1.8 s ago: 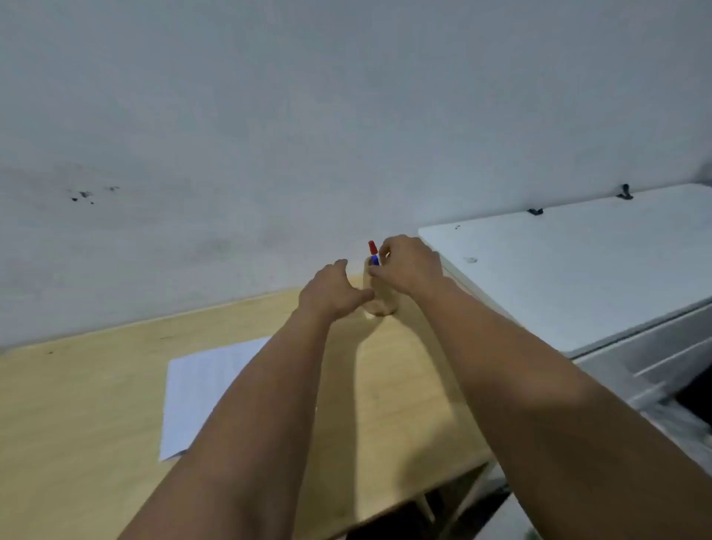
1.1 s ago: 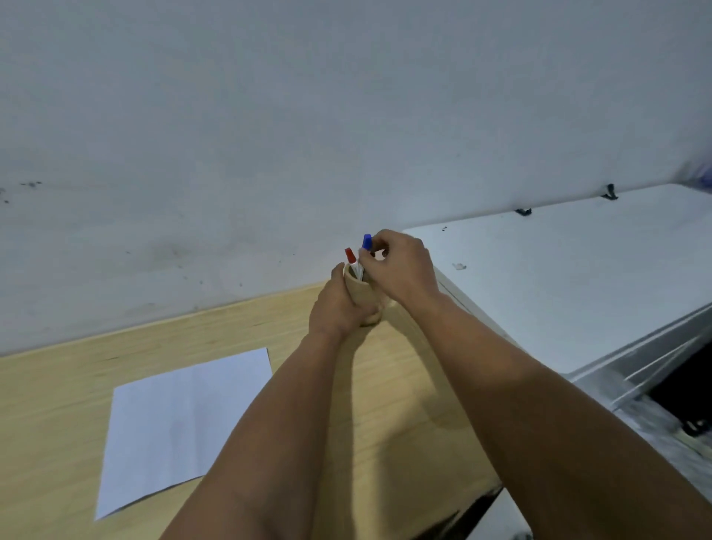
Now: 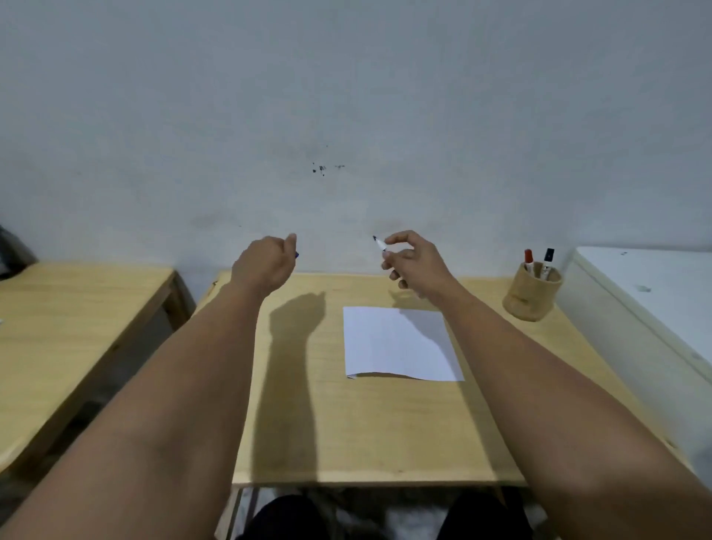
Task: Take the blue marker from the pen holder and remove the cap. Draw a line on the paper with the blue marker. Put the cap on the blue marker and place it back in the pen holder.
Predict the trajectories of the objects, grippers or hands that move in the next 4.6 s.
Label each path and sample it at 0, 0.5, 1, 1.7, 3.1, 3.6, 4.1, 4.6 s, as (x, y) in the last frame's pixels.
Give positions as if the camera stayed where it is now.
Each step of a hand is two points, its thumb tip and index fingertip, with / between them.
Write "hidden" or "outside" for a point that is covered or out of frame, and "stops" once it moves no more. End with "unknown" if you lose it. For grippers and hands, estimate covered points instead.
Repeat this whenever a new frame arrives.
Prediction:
blue marker: (388, 254) (397, 251) (381, 284) (370, 305) (369, 297) (390, 277) (485, 243) (556, 253)
blue marker cap: (296, 255) (295, 312) (293, 313) (293, 313) (308, 303) (364, 264) (482, 210) (563, 238)
left hand: (289, 232)/(287, 264) (305, 309)/(286, 310) (357, 360)/(354, 337) (356, 360)/(331, 324) (306, 297)/(311, 303) (363, 259)/(364, 265) (462, 206)/(458, 224) (545, 297)/(514, 261)
right hand: (387, 257)/(386, 251) (378, 257)/(377, 244) (359, 274)/(357, 287) (350, 301)/(352, 314) (382, 305)/(379, 295) (401, 288)/(396, 279) (483, 252)/(482, 244) (553, 264)/(556, 260)

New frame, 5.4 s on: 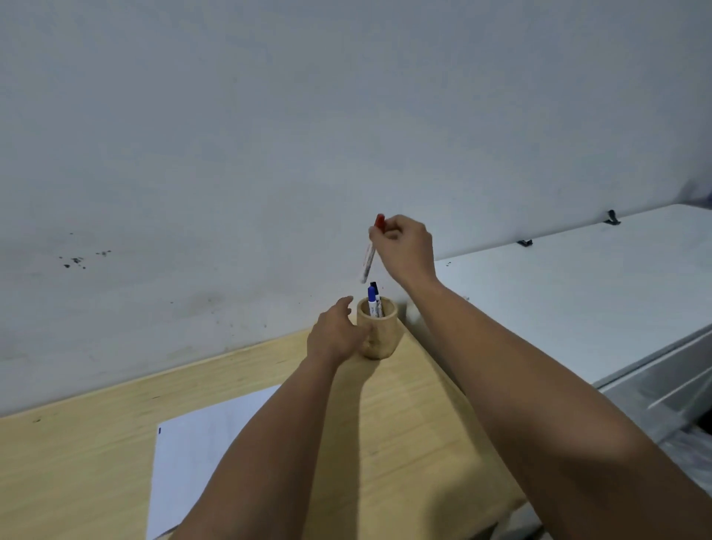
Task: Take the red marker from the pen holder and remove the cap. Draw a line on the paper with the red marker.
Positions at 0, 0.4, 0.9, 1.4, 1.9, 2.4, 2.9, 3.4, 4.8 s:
red marker: (372, 249) (294, 285) (139, 376) (234, 347) (214, 342) (198, 381) (197, 409) (192, 412) (182, 401)
red marker cap: (379, 222) (260, 258) (78, 366) (77, 399) (76, 428) (76, 454) (76, 454) (76, 454) (103, 424)
left hand: (372, 324)/(350, 296) (227, 259)/(248, 294) (62, 345)/(56, 389) (13, 396)/(38, 425) (97, 426)/(67, 442) (158, 484)/(146, 450) (156, 500)/(132, 448) (157, 499)/(133, 449) (98, 419)/(106, 421)
right hand: (374, 228)/(378, 238) (275, 276)/(270, 274) (106, 374)/(109, 374) (222, 340)/(221, 338) (186, 334)/(186, 344) (173, 383)/(167, 397) (168, 415)/(179, 430) (163, 420)/(173, 434) (197, 408)/(199, 400)

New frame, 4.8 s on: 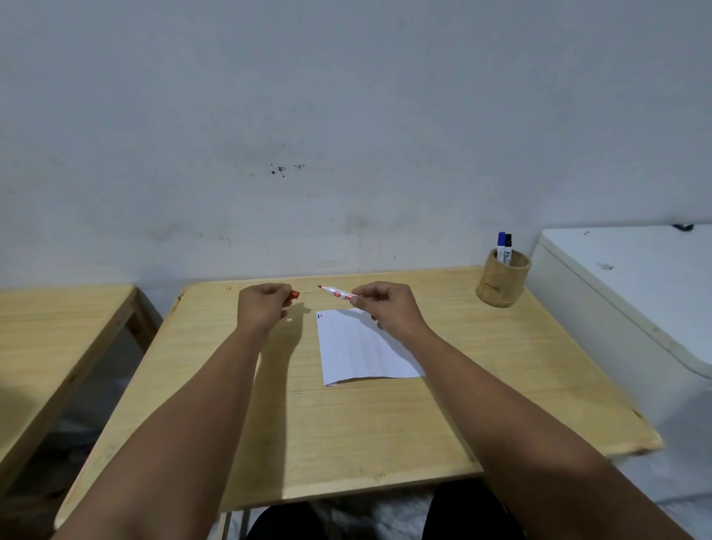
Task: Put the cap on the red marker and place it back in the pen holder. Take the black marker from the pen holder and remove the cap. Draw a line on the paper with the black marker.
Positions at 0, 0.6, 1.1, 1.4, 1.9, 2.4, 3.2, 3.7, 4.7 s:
red marker: (344, 295) (365, 272) (422, 261) (491, 228) (498, 251) stops
red marker cap: (294, 295) (342, 265) (396, 254) (489, 200) (502, 240) stops
black marker: (508, 253) (508, 253) (508, 253) (508, 253) (507, 252) (505, 252) (516, 195) (373, 260) (388, 259)
black marker cap: (508, 239) (508, 239) (508, 239) (508, 239) (507, 239) (506, 240) (505, 171) (339, 239) hidden
left hand: (288, 291)/(294, 294) (333, 258)/(339, 263) (390, 252)/(396, 257) (467, 220)/(466, 212) (526, 286)/(499, 256) (513, 287)/(497, 259) (464, 219)/(459, 226) (337, 210)/(330, 256) (302, 312)/(279, 307)
right hand: (357, 302)/(357, 297) (379, 282)/(380, 278) (425, 267)/(429, 264) (494, 237)/(492, 232) (511, 227)/(510, 253) (503, 250)/(506, 249) (508, 184)/(507, 184) (348, 248)/(350, 260) (378, 246)/(366, 258)

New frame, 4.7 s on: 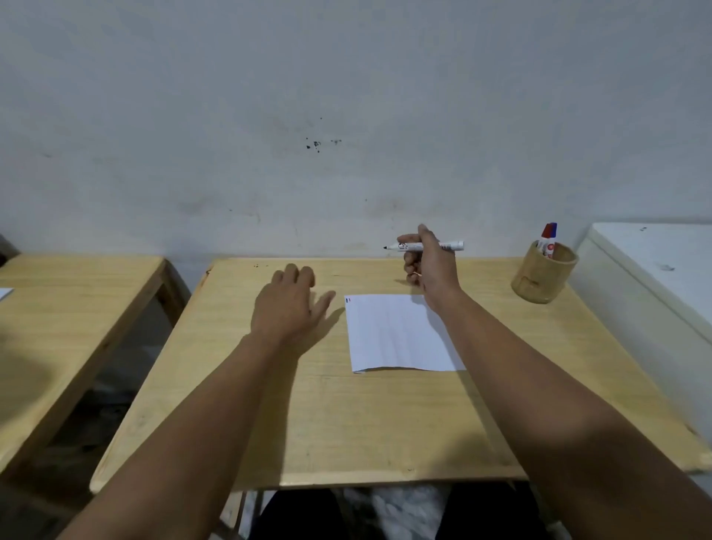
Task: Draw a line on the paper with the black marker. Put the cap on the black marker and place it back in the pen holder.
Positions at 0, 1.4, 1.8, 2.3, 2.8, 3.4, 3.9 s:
black marker: (425, 246) (376, 295) (417, 253) (404, 270) (394, 271) (415, 265) (451, 257)
black marker cap: hidden (298, 302) (298, 302) (300, 297) (360, 257) (380, 252) (431, 232)
left hand: (332, 296)/(308, 289) (361, 343)/(337, 308) (363, 346)/(338, 323) (302, 300)/(305, 301) (356, 250)/(361, 254) (377, 247)/(381, 252) (429, 218)/(434, 231)
right hand: (415, 231)/(401, 243) (364, 292)/(366, 307) (416, 234)/(396, 247) (409, 281)/(414, 271) (404, 283)/(401, 273) (416, 273)/(412, 265) (438, 268)/(433, 256)

